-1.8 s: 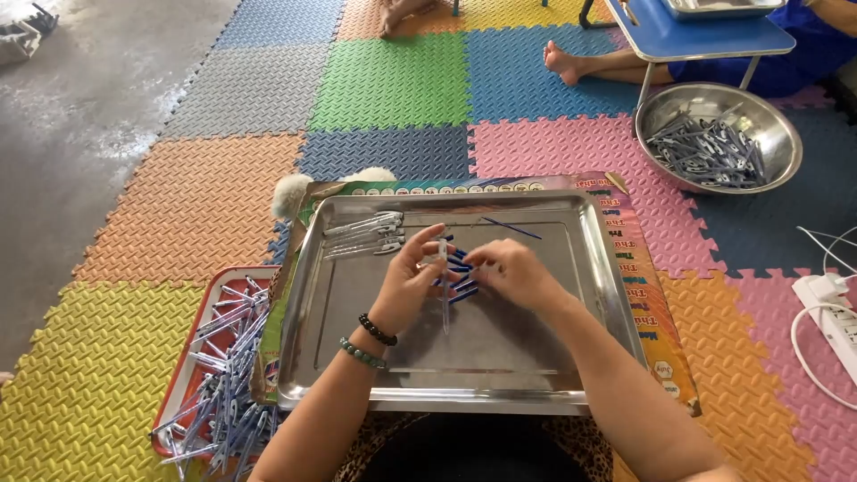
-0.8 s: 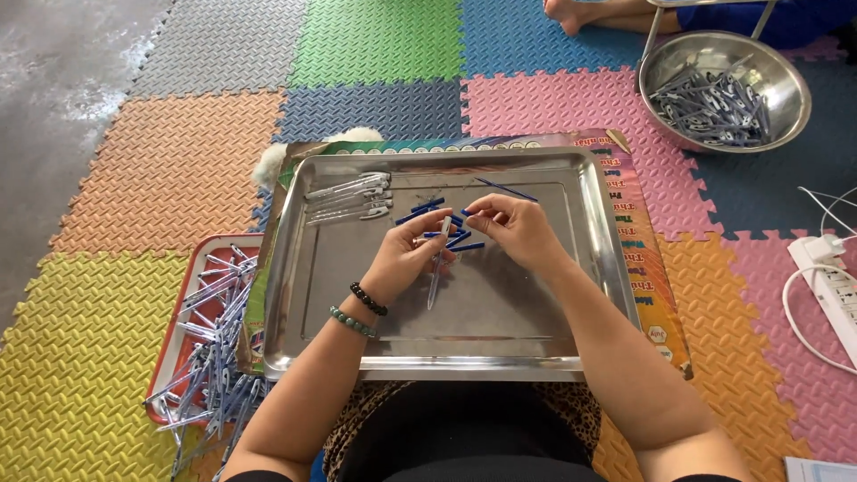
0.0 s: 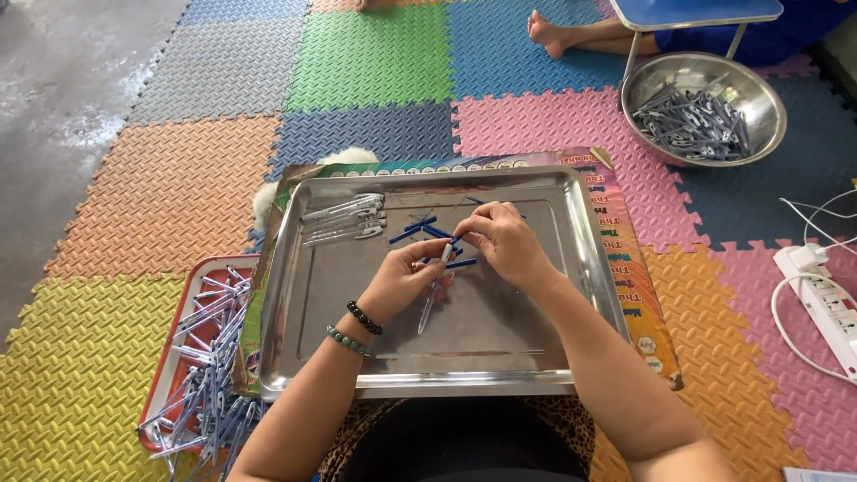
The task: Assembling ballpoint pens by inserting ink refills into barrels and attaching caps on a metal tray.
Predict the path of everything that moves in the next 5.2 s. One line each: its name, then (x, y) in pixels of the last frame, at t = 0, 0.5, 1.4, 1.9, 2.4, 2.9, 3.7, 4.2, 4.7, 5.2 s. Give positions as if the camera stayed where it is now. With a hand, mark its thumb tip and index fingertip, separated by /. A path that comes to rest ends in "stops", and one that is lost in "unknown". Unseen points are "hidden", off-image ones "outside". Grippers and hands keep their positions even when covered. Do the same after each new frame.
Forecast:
clear pen barrel with white clip: (434, 288) (435, 290) (441, 291) (445, 291) (447, 288) (451, 267) (447, 265) (445, 262) (446, 264) (410, 225)
short blue pen plunger: (459, 238) (459, 238) (469, 226) (465, 231) (463, 231) (477, 218) (473, 220) (471, 218) (471, 220) (414, 175)
left hand: (442, 267)/(446, 243) (444, 270)/(450, 246) (450, 270)/(456, 245) (453, 268)/(457, 245) (451, 264)/(459, 257) (449, 274)/(457, 260) (445, 270)/(453, 256) (441, 266)/(449, 253) (443, 268)/(452, 255) (408, 229)/(413, 216)
right hand: (464, 235)/(454, 232) (463, 238)/(458, 227) (468, 222)/(471, 205) (461, 228)/(464, 212) (458, 229)/(459, 214) (481, 201)/(480, 196) (477, 211)/(471, 212) (475, 212)/(474, 215) (472, 217)/(475, 223) (463, 219)/(466, 215)

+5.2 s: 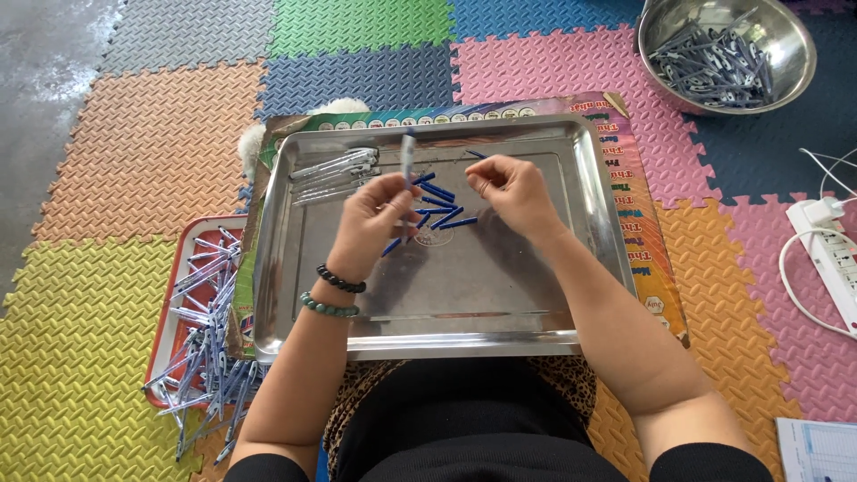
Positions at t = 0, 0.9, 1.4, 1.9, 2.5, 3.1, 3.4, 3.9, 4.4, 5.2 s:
clear pen barrel with white clip: (337, 194) (337, 194) (340, 199) (419, 219) (450, 248) (446, 245) (447, 248) (445, 249) (444, 243) (430, 231)
left hand: (405, 193)/(410, 178) (170, 260)/(147, 244) (346, 206)/(347, 192) (418, 221)/(424, 190) (450, 247)/(451, 201) (446, 243)/(449, 203) (447, 246)/(452, 204) (446, 243)/(449, 203) (444, 236)/(447, 201) (431, 223)/(425, 185)
right hand: (464, 180)/(467, 176) (448, 213)/(447, 210) (483, 192)/(481, 187) (474, 174)/(473, 168) (456, 192)/(457, 181) (458, 202)/(456, 196) (461, 198)/(462, 194) (463, 195)/(456, 191) (457, 190)/(461, 189) (511, 215)/(509, 209)

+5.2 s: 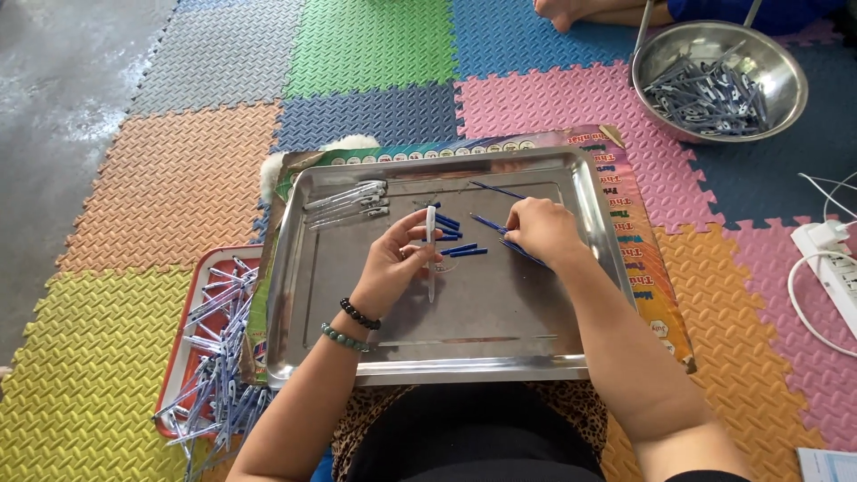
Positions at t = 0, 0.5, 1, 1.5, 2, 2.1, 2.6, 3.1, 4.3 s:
clear pen barrel with white clip: (431, 254) (433, 270) (428, 276) (433, 290) (432, 271) (432, 272) (432, 273) (432, 266) (435, 283)
short blue pen plunger: (459, 249) (459, 249) (459, 249) (459, 249) (459, 249) (459, 255) (464, 227) (456, 232) (455, 227)
thin blue ink refill: (501, 229) (486, 206) (449, 233) hidden hidden hidden hidden hidden hidden
left hand: (432, 246)/(427, 209) (432, 263)/(436, 214) (432, 270)/(444, 229) (442, 285)/(452, 249) (433, 260)/(430, 213) (434, 261)/(430, 216) (434, 263)/(427, 217) (436, 253)/(429, 213) (454, 264)/(448, 236)
right hand: (512, 238)/(510, 232) (472, 206)/(467, 201) (462, 231)/(457, 227) (453, 252)/(442, 244) (471, 266)/(468, 249) (469, 263)/(465, 252) (462, 235)/(465, 225) (456, 239)/(454, 232) (464, 206)/(463, 205)

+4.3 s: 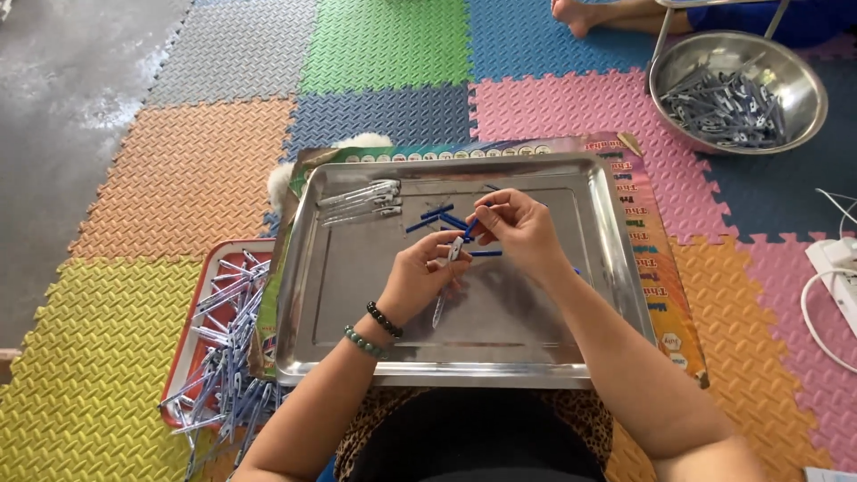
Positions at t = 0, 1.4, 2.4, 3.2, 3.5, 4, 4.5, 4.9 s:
clear pen barrel with white clip: (446, 283) (462, 257) (461, 255) (458, 253) (458, 254) (456, 257) (373, 206) (205, 281)
short blue pen plunger: (471, 228) (499, 202) (494, 204) (487, 208) (488, 208) (488, 213) (374, 157) (207, 242)
left hand: (465, 264)/(460, 236) (463, 268)/(468, 248) (461, 267)/(466, 248) (456, 265)/(463, 245) (456, 265)/(463, 246) (455, 269)/(461, 248) (378, 222)/(372, 203) (208, 295)/(202, 285)
right hand: (478, 207)/(477, 205) (490, 199)/(493, 190) (501, 188)/(491, 189) (489, 201)/(487, 202) (490, 204)/(486, 205) (486, 204)/(491, 214) (499, 191)/(500, 184) (481, 190)/(469, 173)

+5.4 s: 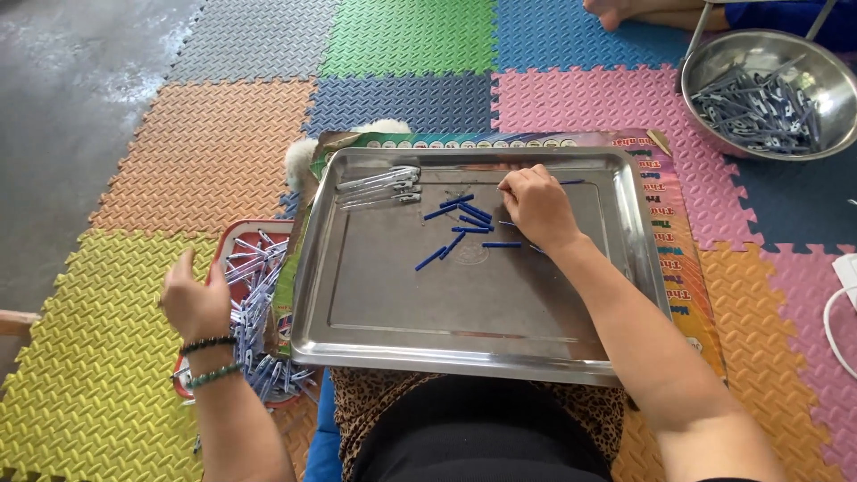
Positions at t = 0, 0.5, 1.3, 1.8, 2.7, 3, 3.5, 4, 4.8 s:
clear pen barrel with white clip: (382, 204) (382, 204) (382, 212) (457, 256) (481, 274) (478, 272) (474, 268) (481, 277) (470, 270)
thin blue ink refill: hidden hidden hidden hidden hidden hidden (542, 235) (539, 240) (520, 216)
left hand: (215, 265)/(189, 250) (399, 221)/(400, 212) (399, 220)/(398, 210) (468, 244)/(479, 198) (494, 263)/(490, 227) (490, 260)/(486, 225) (485, 253)/(482, 213) (488, 261)/(487, 221) (480, 256)/(476, 218)
right hand: (504, 192)/(504, 192) (493, 251)/(482, 242) (506, 245)/(495, 235) (504, 218)/(506, 206) (498, 228)/(500, 222) (499, 227)/(498, 225) (558, 247)/(553, 234) (556, 252)/(555, 247) (548, 209)/(544, 209)

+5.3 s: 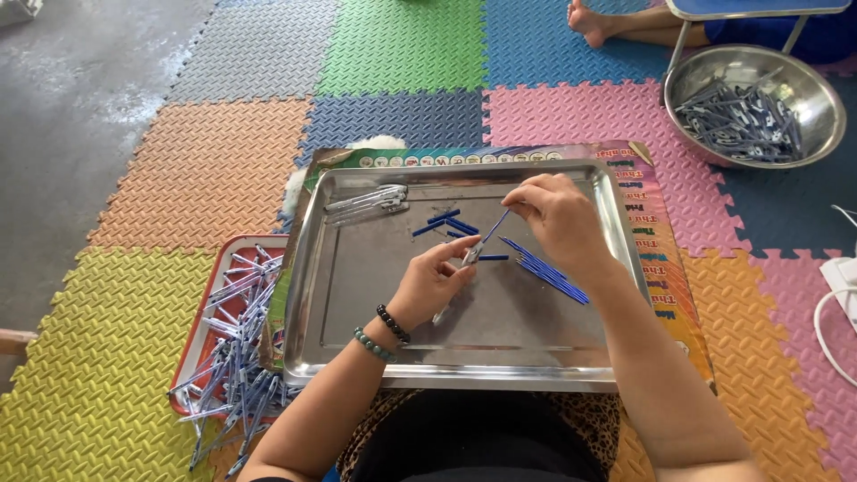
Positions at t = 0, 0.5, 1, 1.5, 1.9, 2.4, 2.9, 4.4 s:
clear pen barrel with white clip: (457, 281) (445, 262) (442, 270) (451, 278) (455, 279) (453, 276) (453, 270) (434, 248)
short blue pen plunger: (491, 257) (491, 257) (481, 234) (485, 228) (490, 230) (488, 226) (484, 229) (440, 200)
left hand: (472, 274)/(474, 238) (453, 244)/(444, 206) (451, 256)/(446, 217) (465, 270)/(462, 231) (468, 275)/(470, 237) (464, 267)/(466, 240) (465, 266)/(467, 238) (437, 252)/(431, 235)
right hand: (508, 210)/(506, 205) (495, 233)/(494, 228) (491, 239)/(494, 234) (493, 222)/(493, 221) (493, 218)/(498, 210) (493, 215)/(494, 209) (483, 227)/(484, 223) (463, 258)/(463, 253)

